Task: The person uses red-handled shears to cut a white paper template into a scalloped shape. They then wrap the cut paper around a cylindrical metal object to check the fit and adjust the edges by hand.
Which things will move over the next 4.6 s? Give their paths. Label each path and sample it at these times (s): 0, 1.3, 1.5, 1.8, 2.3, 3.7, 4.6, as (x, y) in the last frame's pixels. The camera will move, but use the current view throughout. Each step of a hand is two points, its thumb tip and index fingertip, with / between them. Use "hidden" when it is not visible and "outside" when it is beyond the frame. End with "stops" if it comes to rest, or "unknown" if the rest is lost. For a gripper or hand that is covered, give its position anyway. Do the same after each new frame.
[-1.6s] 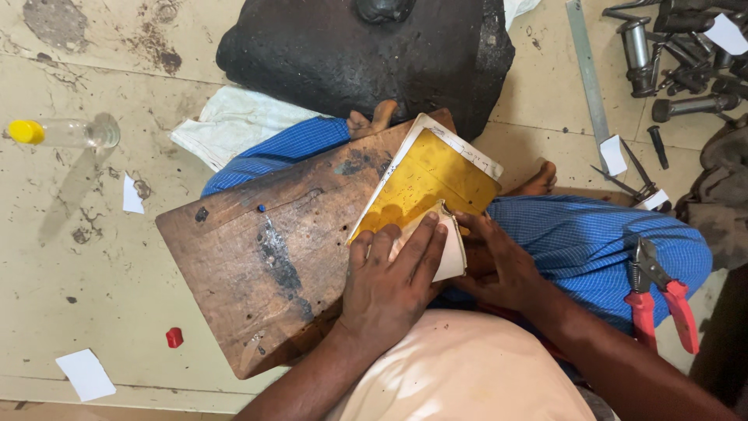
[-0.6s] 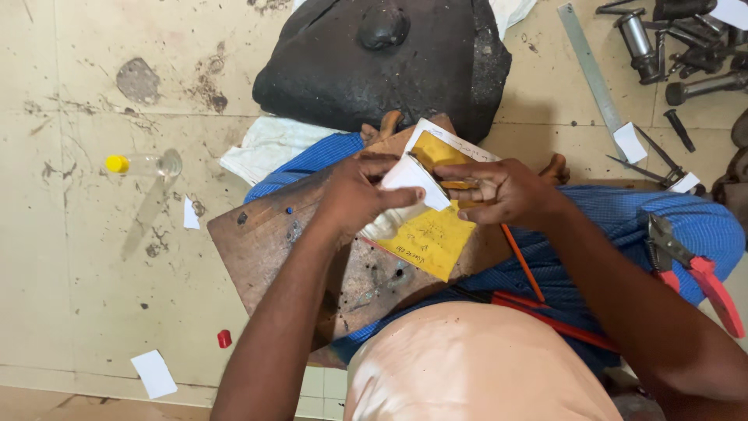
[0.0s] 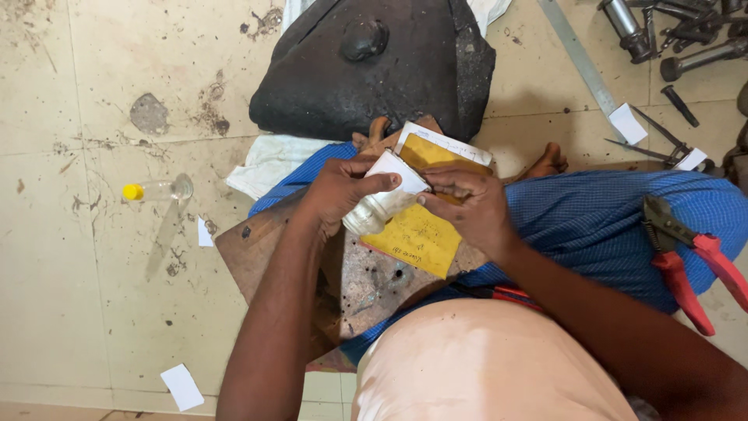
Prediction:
cream knobbed cylinder wrapped in white paper: (383, 196) (380, 198) (379, 197) (384, 192) (381, 191) (383, 177) (383, 179)
left hand: (397, 184)/(397, 174) (397, 189)/(395, 168) (396, 191)/(393, 164) (399, 197)/(388, 167) (392, 179)/(360, 148) (403, 196)/(379, 152) (403, 202)/(376, 154)

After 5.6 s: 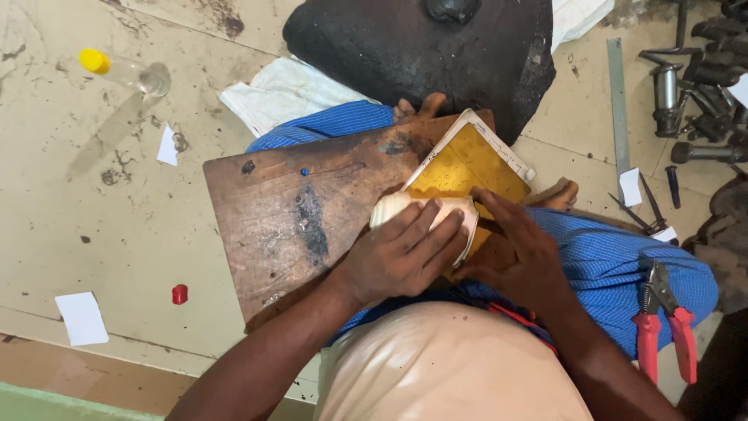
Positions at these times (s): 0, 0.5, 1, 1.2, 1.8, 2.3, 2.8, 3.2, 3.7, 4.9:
cream knobbed cylinder wrapped in white paper: (423, 222) (425, 214) (427, 207) (429, 204) (427, 200) (452, 212) (459, 205) (464, 198) (473, 195) (483, 196)
yellow sheet with white border: (465, 178) (465, 178) (465, 178) (465, 178) (467, 185) (484, 221) (470, 243) (474, 246) (479, 239) (472, 231)
left hand: (445, 245)/(461, 223) (448, 246)/(461, 226) (442, 229)/(462, 206) (435, 222)/(465, 196) (412, 235)/(384, 136) (447, 244)/(444, 158) (445, 257)/(434, 223) (451, 255)/(442, 217) (447, 245)/(445, 221) (475, 240)/(461, 214)
right hand: (457, 272)/(480, 194) (462, 264)/(482, 206) (454, 269)/(474, 197) (441, 252)/(470, 192) (438, 245)/(474, 195) (464, 269)/(498, 229) (497, 245)/(506, 223) (499, 242)/(507, 230) (502, 245)/(504, 233) (515, 246)/(512, 237)

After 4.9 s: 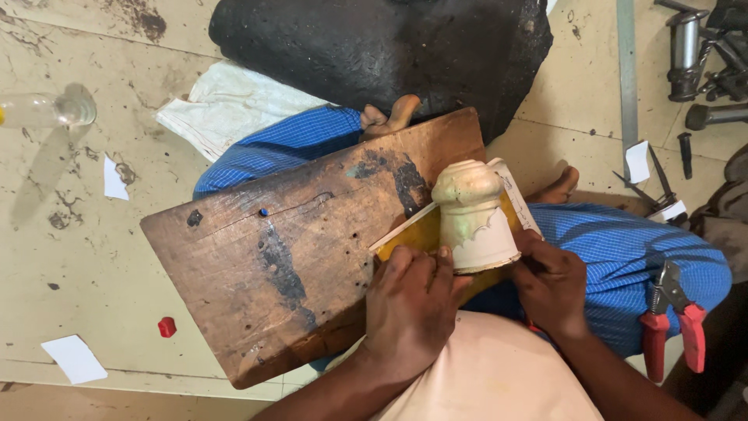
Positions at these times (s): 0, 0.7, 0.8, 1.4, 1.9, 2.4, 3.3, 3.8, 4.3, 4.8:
cream knobbed cylinder wrapped in white paper: (473, 218) (466, 215) (464, 216) (463, 214) (465, 213) (490, 251) (481, 258) stops
yellow sheet with white border: (462, 248) (472, 263) (473, 264) (481, 259) (483, 261) (506, 256) (518, 254) stops
left hand: (466, 285)/(449, 254) (441, 284)/(436, 255) (440, 284)/(435, 256) (439, 281)/(437, 263) (437, 290)/(458, 247) (438, 305)/(475, 293) (457, 306)/(462, 309) (454, 303)/(458, 304) (458, 315)/(461, 307) (456, 314)/(457, 311)
right hand: (510, 263)/(506, 254) (500, 262)/(507, 249) (499, 261)/(508, 248) (493, 261)/(507, 252) (489, 262)/(502, 241) (510, 287)/(517, 279) (510, 286)/(518, 279) (506, 279)/(517, 276) stops

